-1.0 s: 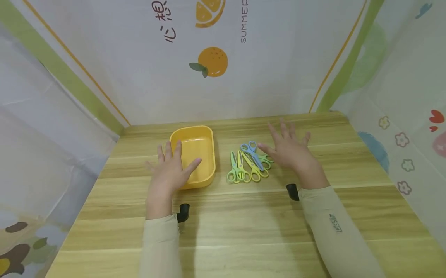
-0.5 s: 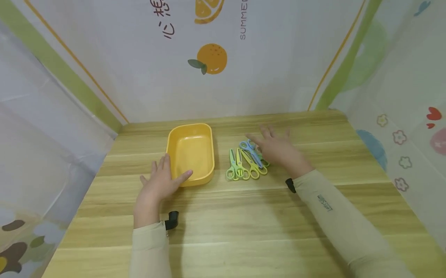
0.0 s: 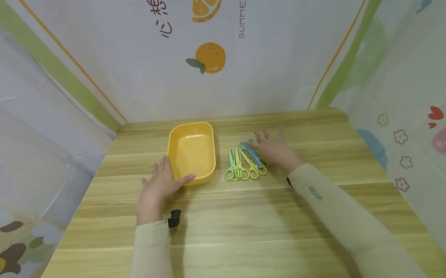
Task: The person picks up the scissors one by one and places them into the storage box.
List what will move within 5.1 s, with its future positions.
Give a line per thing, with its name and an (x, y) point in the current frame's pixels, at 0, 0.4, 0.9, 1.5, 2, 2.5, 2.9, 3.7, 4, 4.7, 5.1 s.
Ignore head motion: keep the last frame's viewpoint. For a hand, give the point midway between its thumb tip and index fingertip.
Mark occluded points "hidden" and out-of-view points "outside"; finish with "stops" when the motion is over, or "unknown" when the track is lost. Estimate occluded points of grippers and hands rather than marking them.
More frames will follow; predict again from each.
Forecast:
blue scissors: (252, 152) (250, 154) (253, 153) (255, 153) (256, 154) (257, 151) (250, 142) (215, 137) (211, 140) (205, 153) (204, 163)
right hand: (251, 145) (252, 148) (257, 155) (258, 152) (259, 155) (258, 154) (252, 147) (218, 141) (212, 144) (208, 158) (204, 164)

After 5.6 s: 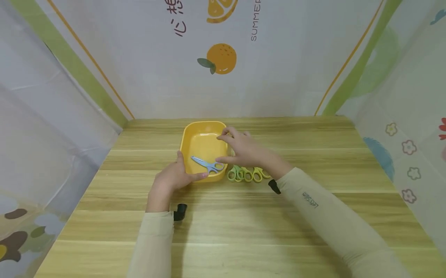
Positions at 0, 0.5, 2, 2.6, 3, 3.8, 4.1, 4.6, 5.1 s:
right hand: (213, 150) (235, 144) (268, 164) (265, 164) (265, 164) (269, 164) (268, 163) (267, 157) (265, 152)

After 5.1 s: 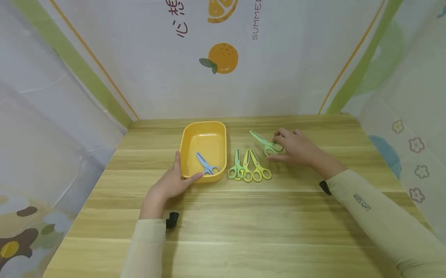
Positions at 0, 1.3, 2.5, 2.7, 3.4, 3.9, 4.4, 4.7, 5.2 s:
green scissors: (267, 144) (227, 124) (206, 143) (205, 146) (208, 156) (199, 164) stops
right hand: (267, 151) (227, 133) (208, 158) (207, 160) (206, 167) (202, 162) (209, 155) (213, 151) (237, 149)

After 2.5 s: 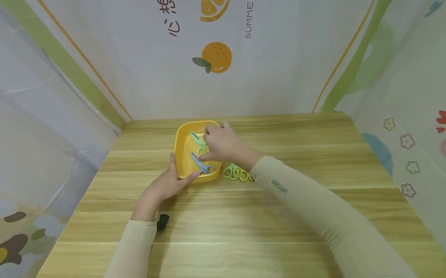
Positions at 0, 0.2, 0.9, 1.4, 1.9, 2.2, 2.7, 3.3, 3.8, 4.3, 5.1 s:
green scissors: (201, 143) (200, 146) (203, 156) (194, 164) stops
yellow scissors: (251, 176) (251, 176) (251, 176) (251, 176) (251, 176) (251, 176) (251, 176) (251, 176) (251, 176) (248, 166) (246, 168)
right hand: (202, 158) (201, 160) (201, 167) (196, 163) (204, 155) (208, 151) (232, 148) (242, 160) (252, 182) stops

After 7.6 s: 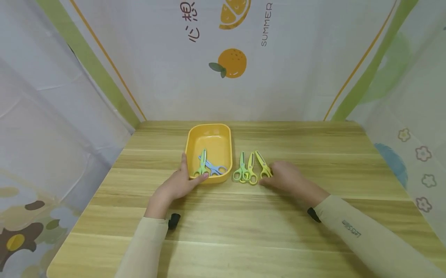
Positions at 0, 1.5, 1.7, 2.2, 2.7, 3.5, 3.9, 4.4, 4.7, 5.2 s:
yellow scissors: (266, 167) (260, 141) (256, 137) (246, 134) (236, 132) (223, 137) (220, 145) (220, 160) (218, 160) (216, 163)
right hand: (263, 182) (256, 156) (253, 153) (243, 149) (234, 148) (221, 152) (218, 160) (217, 170) (215, 169) (221, 163)

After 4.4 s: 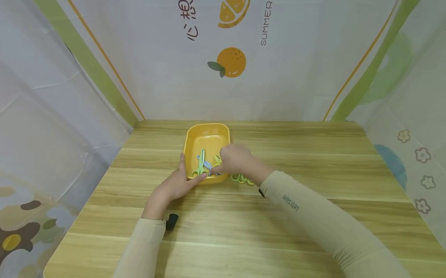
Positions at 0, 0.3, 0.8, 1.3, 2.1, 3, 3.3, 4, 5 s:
green scissors: (238, 177) (238, 177) (238, 177) (238, 177) (238, 177) (250, 168) (260, 164) (263, 161) (259, 158)
yellow scissors: (247, 181) (247, 181) (247, 181) (247, 181) (247, 181) (252, 167) (262, 162) (265, 161) (266, 163)
right hand: (215, 170) (214, 170) (220, 163) (230, 161) (242, 181) (260, 179) (269, 174) (273, 165) (266, 167)

